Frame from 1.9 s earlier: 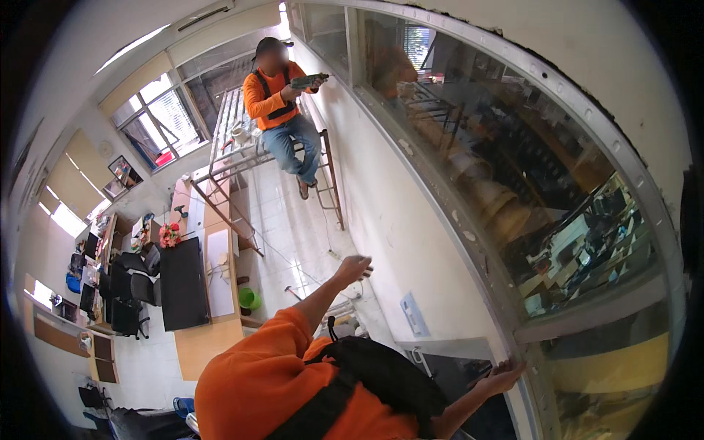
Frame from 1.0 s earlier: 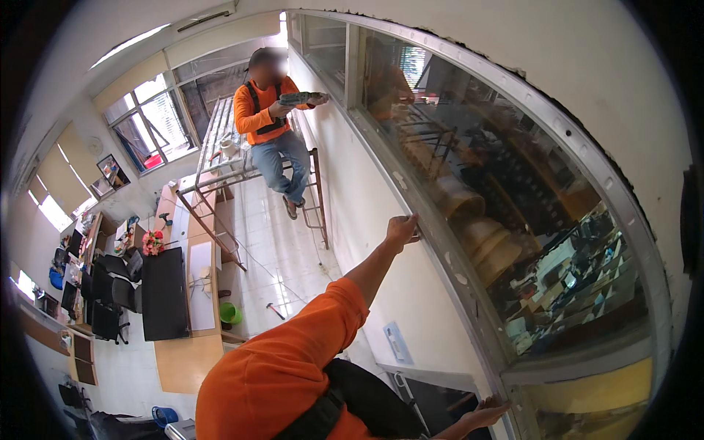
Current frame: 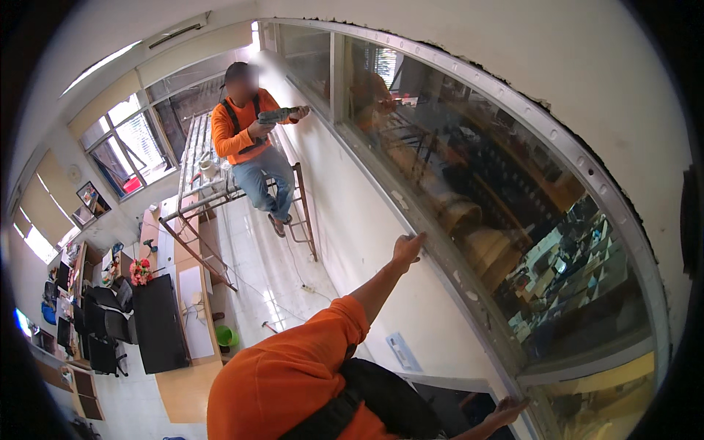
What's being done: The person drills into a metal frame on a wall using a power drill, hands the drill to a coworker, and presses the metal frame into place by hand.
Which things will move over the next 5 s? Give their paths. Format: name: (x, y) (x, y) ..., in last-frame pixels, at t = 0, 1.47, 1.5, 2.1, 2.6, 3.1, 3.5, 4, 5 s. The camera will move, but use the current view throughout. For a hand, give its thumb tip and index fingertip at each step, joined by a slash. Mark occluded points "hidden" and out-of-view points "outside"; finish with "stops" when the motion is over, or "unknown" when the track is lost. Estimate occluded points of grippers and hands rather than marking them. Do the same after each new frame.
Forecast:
long silver metal frame channel: (455, 290) (453, 294) (454, 296) (453, 296) (452, 292) (451, 291) (451, 293) (454, 306) (486, 340)
left hand: (425, 233)/(418, 241) (420, 234)/(414, 239) (419, 235)/(413, 240) (421, 235)/(415, 244) (422, 234)/(412, 243) (420, 233)/(414, 243) (419, 237)/(412, 245) (413, 235)/(407, 235) (447, 272)/(448, 251)
right hand: (530, 401)/(521, 398) (526, 410)/(522, 407) (524, 411)/(520, 407) (524, 409)/(524, 407) (526, 410)/(528, 407) (523, 411)/(530, 406) (522, 413)/(524, 412) (523, 412)/(517, 411) (515, 408)/(519, 421)

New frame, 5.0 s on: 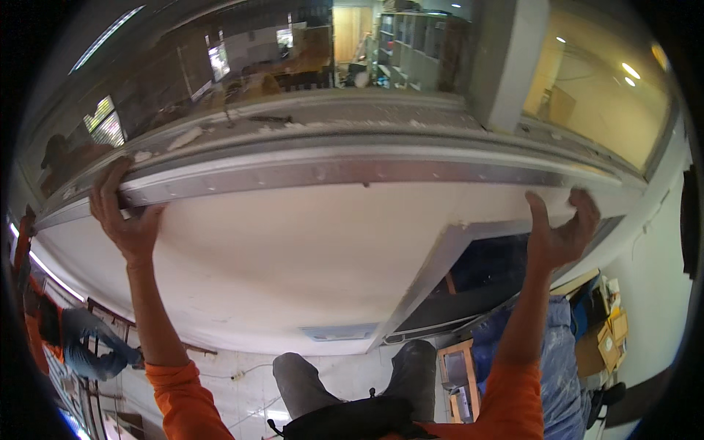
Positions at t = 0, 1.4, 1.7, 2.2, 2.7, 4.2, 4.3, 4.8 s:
long silver metal frame channel: (330, 170) (345, 114) (285, 79) (332, 110) (338, 113) (345, 121) (341, 121) (336, 120)
left hand: (166, 192)/(125, 163) (121, 161)/(98, 142) (123, 160)/(94, 143) (126, 160)/(97, 143) (130, 163)/(102, 142) (129, 166)/(107, 143) (125, 168)/(103, 146) (120, 165)/(96, 148)
right hand: (535, 193)/(570, 190) (576, 170)/(601, 155) (571, 181)/(590, 182) (539, 187)/(558, 172) (556, 179)/(564, 171) (561, 168)/(582, 144) (560, 164)/(584, 145) (557, 163)/(583, 144)

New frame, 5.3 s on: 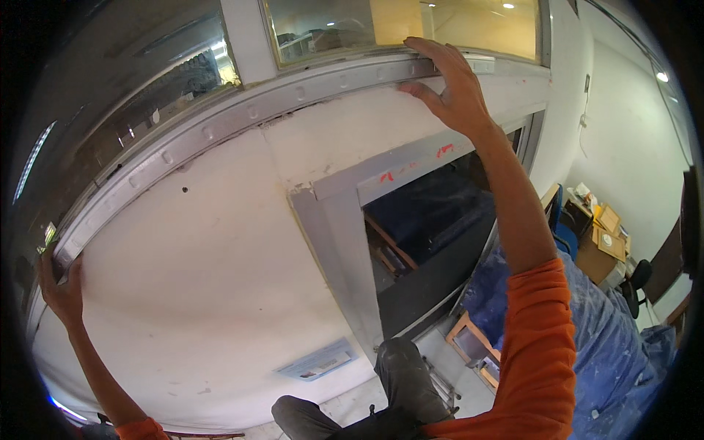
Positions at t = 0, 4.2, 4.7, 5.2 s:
long silver metal frame channel: (172, 153) (154, 141) stops
left hand: (66, 259)/(45, 245) (306, 435)/(323, 439) outside outside

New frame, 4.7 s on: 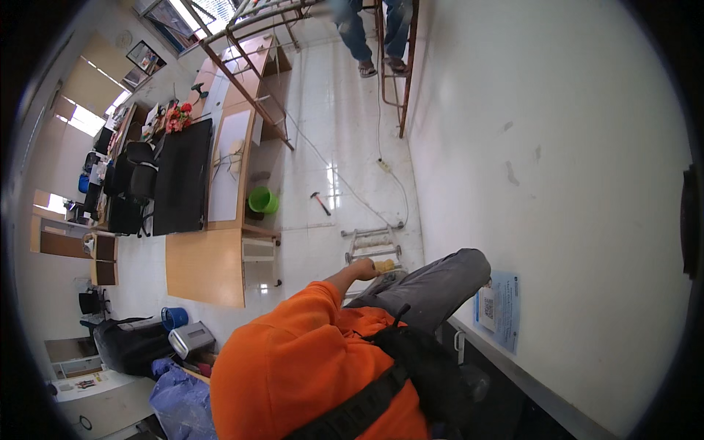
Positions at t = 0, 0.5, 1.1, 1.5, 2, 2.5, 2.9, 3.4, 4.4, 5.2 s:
left hand: (380, 274)/(370, 272) (378, 265)/(368, 258) (432, 249)/(420, 242) (421, 246)/(411, 239) (402, 264)/(398, 259) (394, 269)/(386, 265) (385, 273)/(376, 270) (388, 273)/(379, 273) (433, 82)/(409, 57) (417, 242)/(421, 236)

